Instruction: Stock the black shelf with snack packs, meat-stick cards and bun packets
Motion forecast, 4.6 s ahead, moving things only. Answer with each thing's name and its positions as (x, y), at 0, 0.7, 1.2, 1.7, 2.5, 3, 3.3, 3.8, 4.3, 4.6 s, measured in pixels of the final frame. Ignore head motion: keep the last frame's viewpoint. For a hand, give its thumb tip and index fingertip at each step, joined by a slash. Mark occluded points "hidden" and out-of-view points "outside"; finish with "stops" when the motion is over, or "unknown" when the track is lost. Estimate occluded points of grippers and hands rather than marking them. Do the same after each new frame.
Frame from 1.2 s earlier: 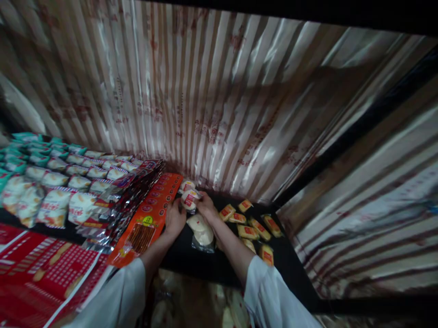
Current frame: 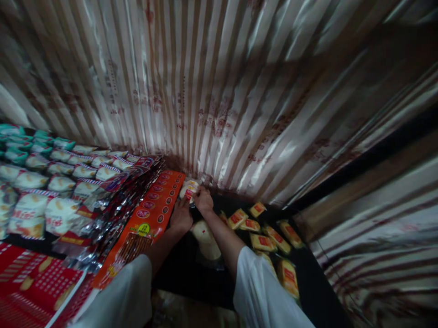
white bun packet with red label: (203, 231) (204, 235) (207, 221) (203, 214) (191, 210) (186, 204) stops
left hand: (187, 213)/(189, 199) (196, 247)/(204, 226) (197, 235)/(204, 216) unknown
right hand: (195, 193)/(198, 188) (207, 231)/(201, 226) (214, 233)/(209, 222) (209, 220)/(206, 214) (195, 219)/(193, 201) (191, 210)/(190, 209) (191, 208)/(189, 207) (190, 208)/(191, 212) (202, 233)/(198, 227) (213, 276)/(205, 257)

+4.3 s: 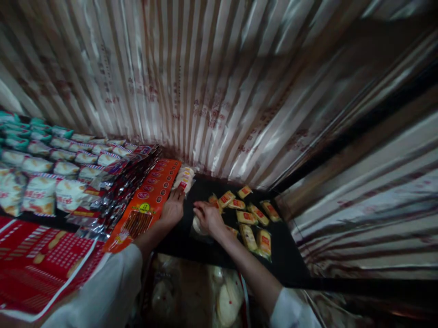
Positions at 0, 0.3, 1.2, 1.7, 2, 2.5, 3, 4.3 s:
white bun packet with red label: (199, 224) (200, 229) (185, 251) (187, 229) (182, 213) (182, 194) (181, 191) (180, 191)
left hand: (181, 203)/(186, 193) (196, 246)/(202, 229) (181, 245)/(182, 236) (181, 239)/(179, 235) (172, 218)/(174, 214) (177, 205)/(179, 192) (176, 206)/(180, 193) (183, 273)/(193, 268)
right hand: (196, 209)/(193, 205) (204, 242)/(198, 229) (196, 262)/(192, 257) (194, 238)/(192, 234) (190, 215)/(188, 216) (188, 196)/(187, 196) (187, 193)/(189, 190) (200, 259)/(193, 251)

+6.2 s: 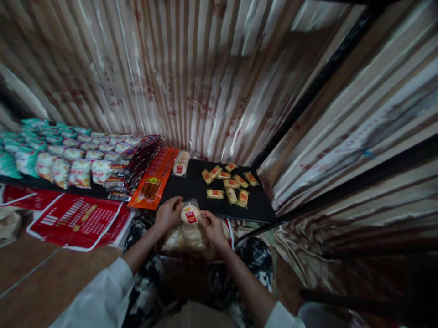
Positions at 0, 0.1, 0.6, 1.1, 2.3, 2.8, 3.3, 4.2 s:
white bun packet with red label: (190, 214) (191, 213) (187, 201) (182, 179) (179, 174) stops
white bun packet with red label: hidden hidden hidden hidden hidden hidden (194, 237) (193, 221)
left hand: (182, 204)/(184, 200) (182, 206)/(182, 200) (180, 197)/(181, 195) (178, 183)/(177, 176) (178, 186)/(180, 178) (188, 236)/(193, 227) (187, 235)/(191, 230) (183, 213)/(186, 214)
right hand: (198, 217)/(197, 215) (198, 215)/(198, 213) (194, 202)/(193, 202) (188, 182)/(187, 182) (189, 181)/(190, 177) (202, 228)/(198, 219) (200, 227)/(196, 221) (200, 215)/(199, 216)

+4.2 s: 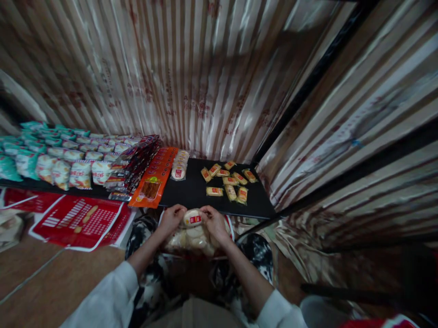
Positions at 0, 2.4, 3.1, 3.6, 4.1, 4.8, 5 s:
white bun packet with red label: (193, 219) (173, 172) (177, 178) stops
left hand: (184, 210)/(187, 212) (184, 181)/(186, 184) (184, 187)/(185, 193) (205, 235)/(209, 237) (208, 248)/(213, 255) (207, 248)/(210, 254) (206, 246)/(211, 251)

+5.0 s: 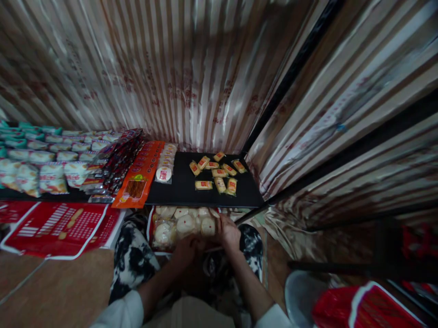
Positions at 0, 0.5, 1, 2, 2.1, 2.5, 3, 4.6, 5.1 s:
white bun packet with red label: (208, 226) (204, 218) (180, 206) (164, 180) stops
left hand: (196, 241)/(201, 245) (192, 231)/(195, 229) (172, 212)/(173, 209) (161, 192)/(163, 185) (161, 192)/(164, 185) (162, 193)/(164, 187) (168, 220)/(174, 218) (159, 228)/(167, 215) (166, 230)/(171, 216)
right hand: (220, 219)/(218, 215) (214, 216)/(211, 215) (188, 207)/(187, 207) (171, 181)/(171, 181) (172, 180)/(171, 180) (172, 179)/(174, 178) (187, 206)/(185, 205) unknown

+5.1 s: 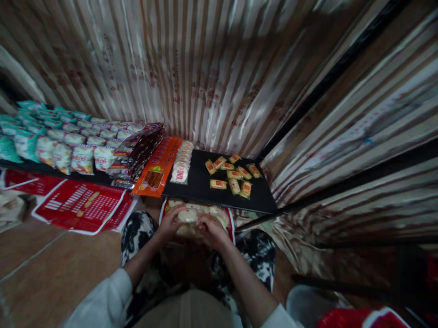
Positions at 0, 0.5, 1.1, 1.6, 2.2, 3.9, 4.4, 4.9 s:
white bun packet with red label: (188, 216) (189, 210) (182, 187) (178, 179) (179, 180) (179, 180) (179, 180) hidden
white bun packet with red label: hidden hidden hidden hidden hidden (186, 208) (197, 197) (205, 163)
left hand: (181, 222)/(186, 209) (188, 212)/(187, 211) (176, 197)/(176, 186) (176, 194)/(180, 183) (175, 203)/(181, 198) (179, 213)/(182, 207) (197, 194)/(193, 191) (199, 162)/(197, 154)
right hand: (199, 216)/(199, 217) (196, 213)/(195, 206) (186, 189)/(186, 188) (184, 184)/(185, 183) (190, 199)/(189, 196) (199, 211)/(198, 206) (205, 198)/(202, 195) (209, 165)/(209, 165)

